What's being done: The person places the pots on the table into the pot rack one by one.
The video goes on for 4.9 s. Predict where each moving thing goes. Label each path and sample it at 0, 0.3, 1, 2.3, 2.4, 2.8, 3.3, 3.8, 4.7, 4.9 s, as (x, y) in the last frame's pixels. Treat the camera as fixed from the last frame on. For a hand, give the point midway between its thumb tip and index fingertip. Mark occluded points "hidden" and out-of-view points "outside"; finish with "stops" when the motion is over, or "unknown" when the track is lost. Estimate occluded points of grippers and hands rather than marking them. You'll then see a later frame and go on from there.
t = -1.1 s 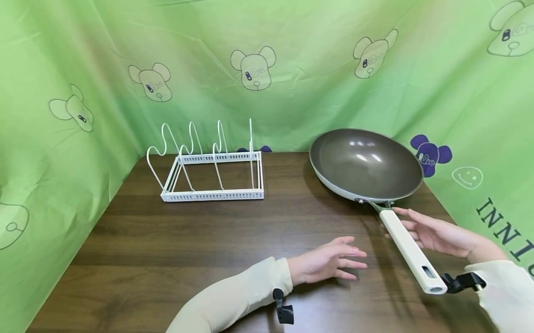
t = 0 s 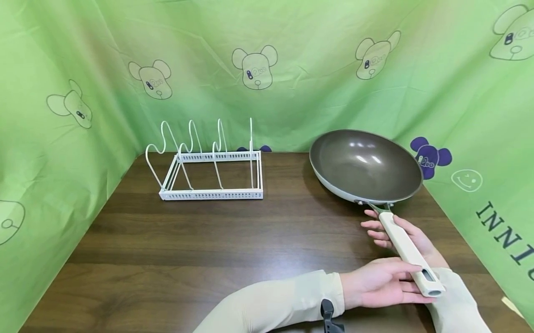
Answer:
white wok with dark interior and cream handle: (367, 171) (367, 171) (368, 172) (383, 158) (383, 157) (379, 148) (379, 131) (377, 118) (363, 110) (355, 108)
left hand: (441, 267) (441, 266) (423, 263) (417, 276) (416, 276) (407, 274) (385, 258) (377, 244) (336, 237) (334, 241)
right hand: (392, 214) (388, 216) (382, 217) (384, 216) (384, 215) (378, 211) (368, 197) (367, 188) (346, 189) (342, 191)

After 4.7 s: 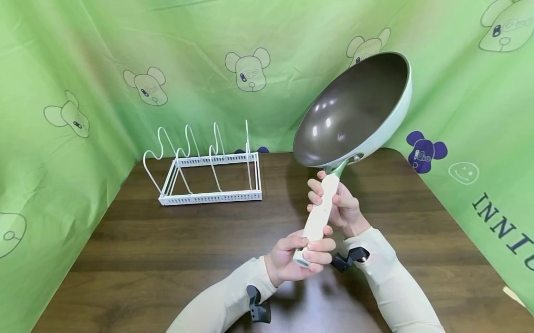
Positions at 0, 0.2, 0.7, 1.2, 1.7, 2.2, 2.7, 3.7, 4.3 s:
white wok with dark interior and cream handle: (353, 117) (346, 117) (333, 110) (324, 108) (313, 101) (305, 94) (294, 88) (262, 85) (251, 86)
left hand: (332, 237) (330, 241) (326, 247) (318, 251) (306, 255) (293, 254) (278, 253) (256, 249) (239, 253)
right hand: (341, 189) (338, 191) (324, 195) (315, 196) (305, 196) (294, 192) (281, 192) (257, 191) (242, 197)

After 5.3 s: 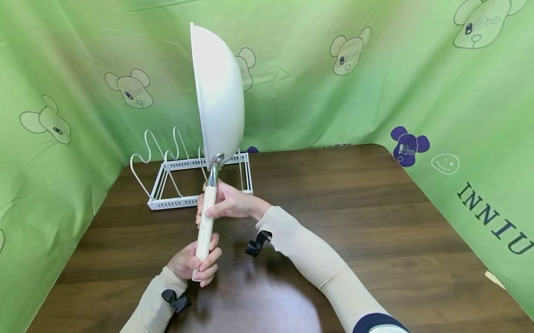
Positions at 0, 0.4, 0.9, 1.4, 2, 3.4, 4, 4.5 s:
white wok with dark interior and cream handle: (219, 102) (215, 110) (215, 121) (216, 127) (217, 133) (219, 140) stops
left hand: (220, 256) (219, 256) (222, 255) (224, 256) (224, 256) (240, 267) stops
right hand: (220, 205) (220, 206) (223, 210) (223, 213) (225, 214) (233, 221) stops

